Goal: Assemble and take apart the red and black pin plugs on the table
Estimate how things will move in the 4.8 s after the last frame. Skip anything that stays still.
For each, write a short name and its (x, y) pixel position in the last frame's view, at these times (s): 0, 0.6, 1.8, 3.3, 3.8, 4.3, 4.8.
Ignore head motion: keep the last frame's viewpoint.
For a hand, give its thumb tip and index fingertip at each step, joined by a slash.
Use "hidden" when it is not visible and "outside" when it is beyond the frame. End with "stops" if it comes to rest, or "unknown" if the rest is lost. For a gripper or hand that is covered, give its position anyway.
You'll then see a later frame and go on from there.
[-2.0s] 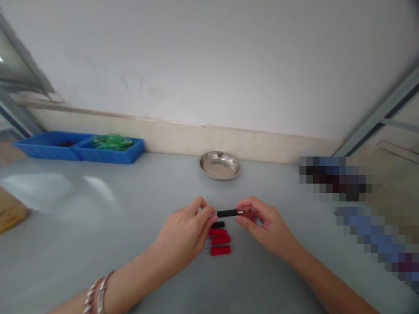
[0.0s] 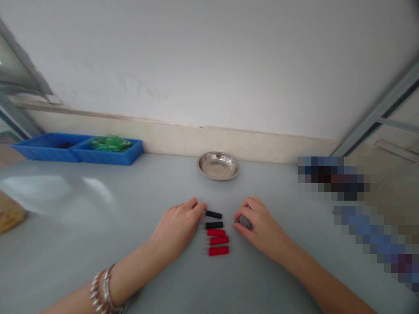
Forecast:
red pin plug sleeve: (219, 250) (219, 250) (219, 250) (219, 247) (223, 240) (222, 226) (223, 224)
left hand: (197, 215)/(203, 216) (197, 216)/(206, 218) (213, 255)/(224, 245) (215, 255)/(216, 247) (215, 244)/(217, 243) (216, 232)/(215, 233) (217, 231)/(216, 227)
right hand: (237, 223)/(235, 223) (239, 223)/(236, 223) (239, 225)/(236, 222) (237, 217)/(235, 217) (236, 215)/(234, 214) (234, 219)/(234, 218) (233, 220)/(234, 219)

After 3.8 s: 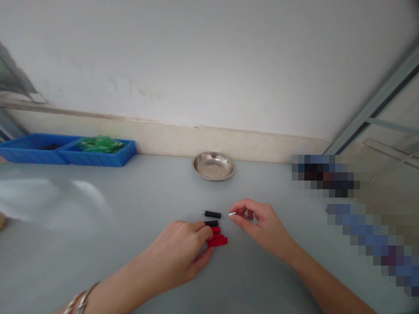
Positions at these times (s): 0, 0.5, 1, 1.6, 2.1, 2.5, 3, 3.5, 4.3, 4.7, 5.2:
red pin plug sleeve: (217, 242) (217, 228) (218, 226) (219, 223) (219, 222) stops
left hand: (210, 246)/(212, 245) (210, 234)/(210, 235) (211, 233)/(211, 229) (211, 230)/(213, 226) (211, 230)/(215, 225) (209, 227)/(213, 227) stops
right hand: (231, 216)/(228, 215) (228, 220)/(228, 219) (227, 221)/(228, 221) (226, 227)/(229, 222) (226, 223)/(228, 221) (226, 223)/(228, 220) (227, 221)/(227, 223) (227, 219)/(234, 235) (226, 224)/(227, 221) (226, 226)/(228, 221) (228, 222)/(228, 225)

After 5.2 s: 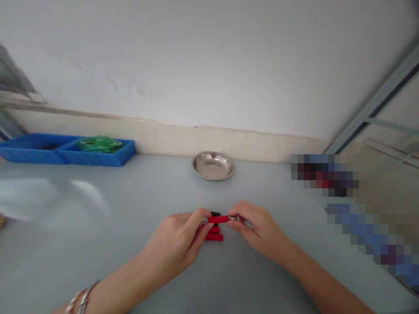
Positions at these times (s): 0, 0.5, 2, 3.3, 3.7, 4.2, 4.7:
red pin plug sleeve: (218, 219) (218, 229) (211, 252) stops
red pin plug sleeve: (214, 237) (214, 237) (214, 237) (215, 239) (215, 234) (221, 223) (222, 219)
silver metal plug tip: (232, 218) hidden (225, 250) stops
left hand: (209, 225)/(210, 225) (210, 232)/(210, 236) (200, 261)/(206, 259) (200, 236)/(204, 240) (202, 235)/(203, 240) (208, 227)/(210, 223) (209, 225)/(210, 225)
right hand: (227, 221)/(227, 225) (226, 224)/(228, 226) (242, 236)/(242, 222) (247, 227)/(246, 227) (238, 216)/(241, 218) (231, 221)/(231, 221) (230, 223)/(233, 218)

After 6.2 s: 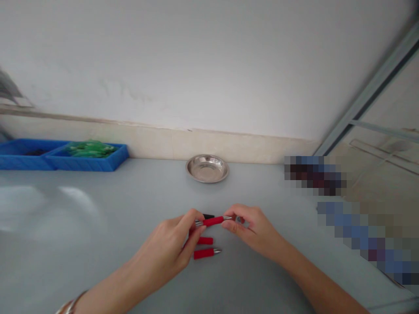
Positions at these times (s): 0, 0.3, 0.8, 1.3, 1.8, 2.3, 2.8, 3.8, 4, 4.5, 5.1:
red pin plug sleeve: (213, 221) (214, 222) (213, 221) (213, 221) (213, 222) (216, 217) (222, 207) (210, 237) (209, 238) (207, 228) (204, 249)
red pin plug sleeve: (205, 241) (205, 241) (205, 241) (205, 241) (205, 241) (205, 241) (204, 240) (201, 229) (202, 226) (202, 224) (202, 219)
silver metal plug tip: (217, 251) (217, 251) (217, 251) (217, 251) (217, 251) (217, 251) (217, 251) (217, 251) (217, 251) (217, 251) (214, 242)
silver metal plug tip: (227, 218) (227, 221) (227, 218) (227, 219) (227, 220) (229, 214) (235, 207) (222, 230) (221, 231) hidden hidden
left hand: (202, 227)/(204, 227) (201, 228)/(204, 228) (201, 227)/(204, 226) (201, 227)/(203, 227) (201, 227)/(204, 227) (202, 226)/(204, 221) (195, 241)/(202, 240) (196, 232)/(197, 234) (196, 229)/(197, 233) (197, 226)/(197, 228) (196, 224)/(197, 225)
right hand: (221, 220)/(225, 230) (222, 220)/(229, 234) (220, 224)/(222, 224) (221, 222)/(223, 228) (221, 224)/(224, 228) (225, 217)/(224, 221) (229, 208)/(230, 214) (220, 235)/(215, 234) (218, 235)/(213, 234) (216, 241)/(211, 229) (209, 250)/(203, 248)

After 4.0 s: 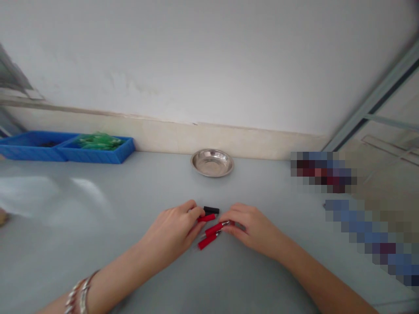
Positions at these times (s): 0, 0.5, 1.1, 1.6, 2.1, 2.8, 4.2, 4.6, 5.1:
red pin plug sleeve: (207, 241) (207, 241) (207, 241) (206, 248) stops
red pin plug sleeve: (213, 229) (212, 221) (209, 240) stops
silver metal plug tip: (218, 233) (218, 233) (218, 233) (219, 241) (220, 245) stops
silver metal plug tip: (225, 223) hidden hidden hidden (221, 238) stops
silver metal plug tip: hidden hidden (239, 210) (239, 210) (239, 210) (239, 210) (226, 216) stops
left hand: (201, 221)/(201, 224) (201, 218)/(202, 220) (201, 216)/(201, 217) (198, 218)/(200, 218) (199, 218)/(200, 220) (202, 218)/(203, 218) (206, 221)/(211, 223) (206, 222)/(210, 226) (207, 223)/(211, 227)
right hand: (222, 227)/(217, 226) (220, 233)/(215, 221) (213, 241)/(207, 239) (217, 249)/(213, 248) (215, 252)/(209, 244) (237, 211)/(238, 206) (222, 221)/(223, 218) (221, 219)/(220, 219) (219, 222)/(220, 223)

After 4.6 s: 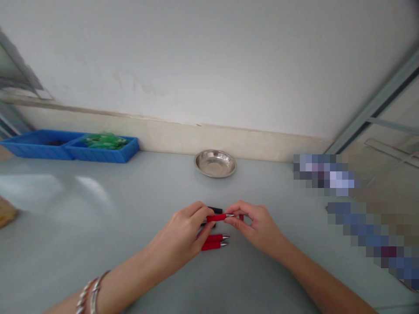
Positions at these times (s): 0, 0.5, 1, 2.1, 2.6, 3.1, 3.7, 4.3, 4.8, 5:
black pin plug sleeve: (211, 225) (211, 225) (211, 225) (211, 225) (211, 225) (210, 224) (208, 223) (214, 214) stops
red pin plug sleeve: (216, 217) (216, 218) (217, 218) (215, 222) (213, 228) (212, 231) stops
silver metal plug tip: (230, 215) (230, 216) (230, 216) (228, 220) (225, 229) stops
silver metal plug tip: hidden hidden hidden hidden hidden hidden (240, 206) (231, 215) stops
left hand: (211, 221)/(215, 225) (212, 221)/(216, 225) (211, 220)/(214, 224) (209, 225)/(213, 226) (207, 229)/(210, 233) (200, 224)/(211, 225) (199, 223)/(207, 224) (208, 217)/(213, 217) stops
right hand: (225, 219)/(225, 218) (224, 221)/(224, 222) (226, 221)/(225, 221) (242, 204)/(242, 198) (248, 213)/(246, 210) (248, 210)/(247, 211) (239, 208)/(237, 209) (229, 218)/(228, 217) stops

